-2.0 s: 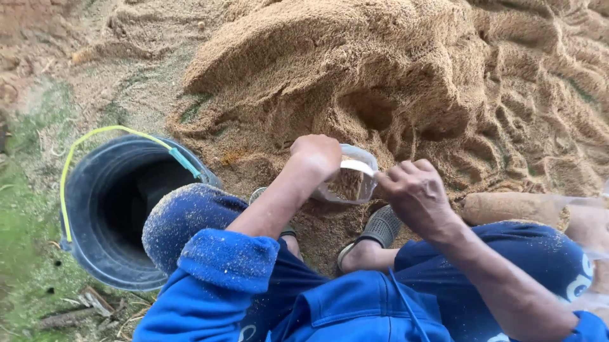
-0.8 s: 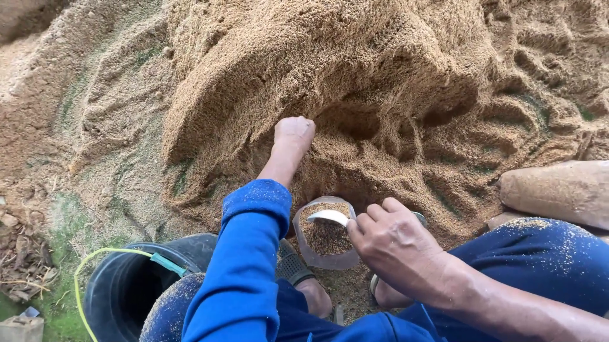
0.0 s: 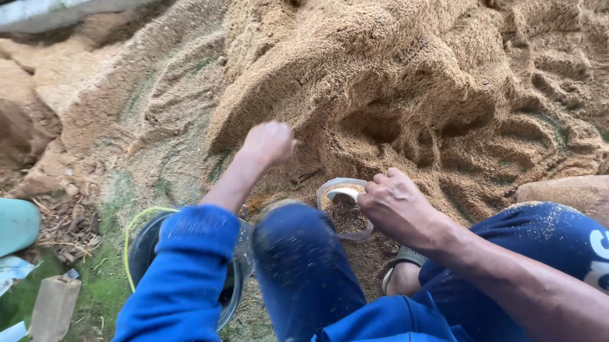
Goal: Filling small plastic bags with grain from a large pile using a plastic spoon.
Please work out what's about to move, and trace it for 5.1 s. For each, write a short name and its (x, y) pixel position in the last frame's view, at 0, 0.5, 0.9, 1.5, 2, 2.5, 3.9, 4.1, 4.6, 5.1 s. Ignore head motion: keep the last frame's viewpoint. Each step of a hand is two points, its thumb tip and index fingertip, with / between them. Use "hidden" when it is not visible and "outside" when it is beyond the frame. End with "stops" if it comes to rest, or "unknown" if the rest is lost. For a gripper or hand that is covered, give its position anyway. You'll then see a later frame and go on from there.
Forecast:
white plastic spoon: (346, 194) (341, 208) (351, 196) (400, 163) (375, 158) (372, 142) (351, 195) (373, 161) (360, 79) (357, 130)
clear plastic bag of grain: (345, 211) (345, 211) (345, 211) (332, 211) (343, 216) (344, 208) (349, 203) stops
left hand: (290, 146)/(281, 147) (269, 304)/(260, 309) (213, 223)/(210, 215) (313, 207)/(297, 201) (311, 196)/(310, 202) (312, 198)/(311, 199) (327, 184)/(319, 193) (324, 192)/(312, 199) (325, 189)/(323, 196) (323, 191)/(325, 196)
right hand: (376, 197)/(373, 199) (370, 208)/(368, 212) (390, 191)/(385, 185) (416, 157)/(422, 160) (383, 165)/(382, 160) (389, 155)/(386, 144) (377, 189)/(391, 200) (415, 162)/(405, 152) (383, 88)/(379, 87) (361, 137)/(358, 130)

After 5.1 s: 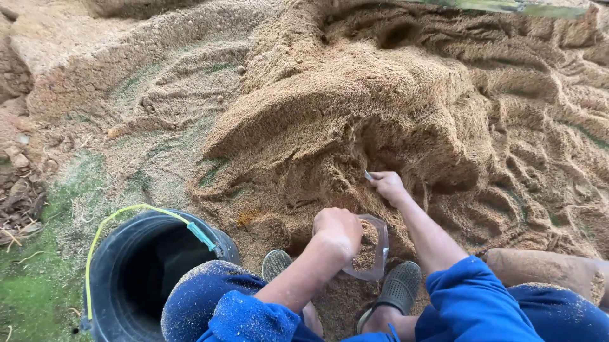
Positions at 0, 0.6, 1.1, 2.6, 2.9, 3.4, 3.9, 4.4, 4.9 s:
white plastic spoon: (367, 175) (397, 176) (407, 228) (395, 195) (373, 184) (397, 179) (413, 213) (386, 238) (403, 228)
left hand: (342, 231)/(341, 237) (344, 226)/(341, 227) (343, 223)/(340, 222) (336, 237)/(333, 243) (337, 235)/(335, 242) (335, 224)/(329, 229) (337, 222)/(333, 222) (339, 221)/(337, 220) (343, 239)/(330, 234)
right hand: (370, 183)/(368, 175) (417, 190)/(412, 178) (441, 244)/(430, 235) (410, 204)/(402, 198) (380, 199)/(379, 190) (414, 197)/(413, 184) (445, 234)/(436, 219) (431, 262)/(418, 255) (446, 241)/(437, 232)

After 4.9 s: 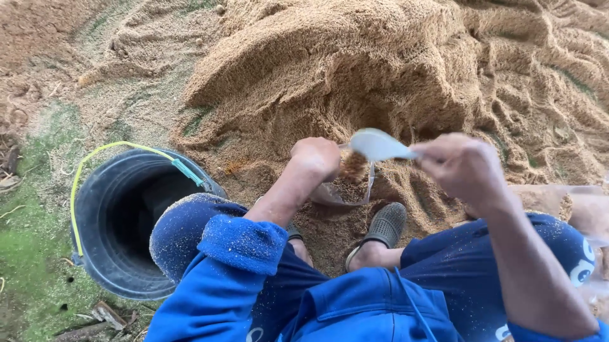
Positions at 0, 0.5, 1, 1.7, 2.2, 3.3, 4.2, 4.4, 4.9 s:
white plastic spoon: (383, 147) (394, 129) (354, 137) (400, 127) (372, 152) (383, 151) (376, 148) stops
clear plastic bag of grain: (346, 182) (339, 177) (338, 174) (340, 173) (338, 176) (335, 167) (337, 177) stops
left hand: (329, 172)/(317, 169) (313, 165)/(308, 171) (314, 160)/(310, 167) (320, 156)/(316, 168) (319, 158)/(314, 160) (312, 157)/(307, 159) (312, 168)/(305, 167) (313, 171)/(307, 170) (310, 164)/(304, 165)
right hand: (423, 154)/(415, 147) (405, 145)/(403, 139) (364, 151)/(364, 142) (426, 147)/(420, 131) (414, 172)/(404, 167) (400, 161)/(394, 159) (367, 165)/(379, 170) (356, 176)/(367, 178) (363, 170)/(363, 180)

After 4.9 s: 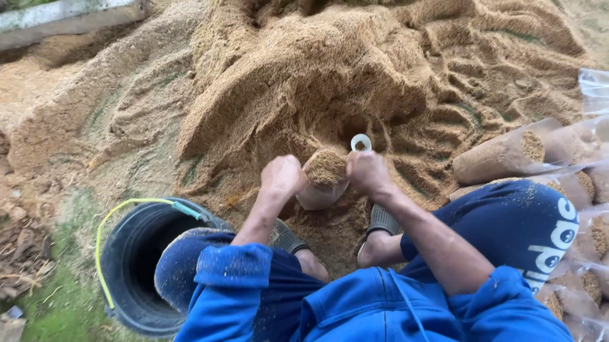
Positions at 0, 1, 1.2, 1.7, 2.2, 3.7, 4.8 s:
clear plastic bag of grain: (324, 177) (328, 176) (331, 175) (327, 176) (329, 178) outside outside
left hand: (298, 175)/(294, 178) (313, 171)/(303, 184) (310, 173)/(301, 180) (305, 175)/(300, 181) (307, 173)/(294, 182) (539, 41)/(539, 53) (592, 236)/(561, 245)
right hand: (346, 165)/(350, 175) (343, 163)/(347, 166) (357, 156)/(353, 163) (349, 158)/(347, 165) (353, 158)/(353, 162) outside outside

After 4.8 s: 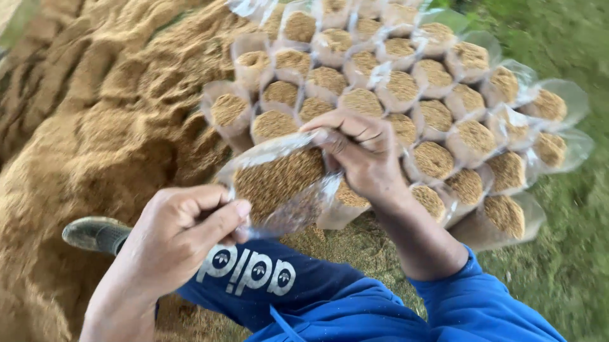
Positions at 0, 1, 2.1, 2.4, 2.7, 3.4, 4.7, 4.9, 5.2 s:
clear plastic bag of grain: (281, 183) outside outside outside outside outside hidden hidden hidden
left hand: (245, 210)/(242, 238) (509, 134)/(498, 147) (324, 79)/(326, 57) (324, 81)/(327, 57) (328, 81)/(331, 58) (322, 90)/(326, 68) (191, 141)/(187, 130) (129, 214)/(137, 200) (122, 331)/(158, 302)
right hand: (315, 137)/(309, 127) outside outside outside outside outside (435, 95)/(434, 85) (383, 85)/(377, 78) unknown

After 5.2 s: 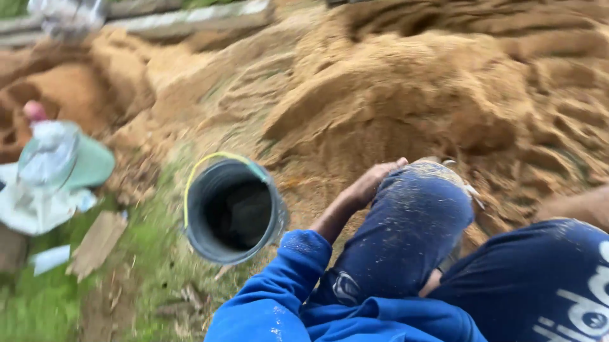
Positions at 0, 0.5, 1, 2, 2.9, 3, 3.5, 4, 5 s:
white plastic spoon: (470, 190) (470, 190) (470, 190) (432, 169) (434, 90) (410, 81) (390, 89) (403, 94) (423, 165)
empty clear plastic bag: hidden hidden hidden (205, 201) (285, 111) (309, 100) (368, 114) (375, 123) (349, 121)
left hand: (400, 161)/(411, 177) (300, 203)/(302, 197) (225, 230)/(219, 228) (185, 197)/(183, 192) (302, 92)/(307, 88) (325, 91)/(330, 85) (385, 88)/(379, 92) (358, 111)/(361, 99) (334, 103)/(332, 111)

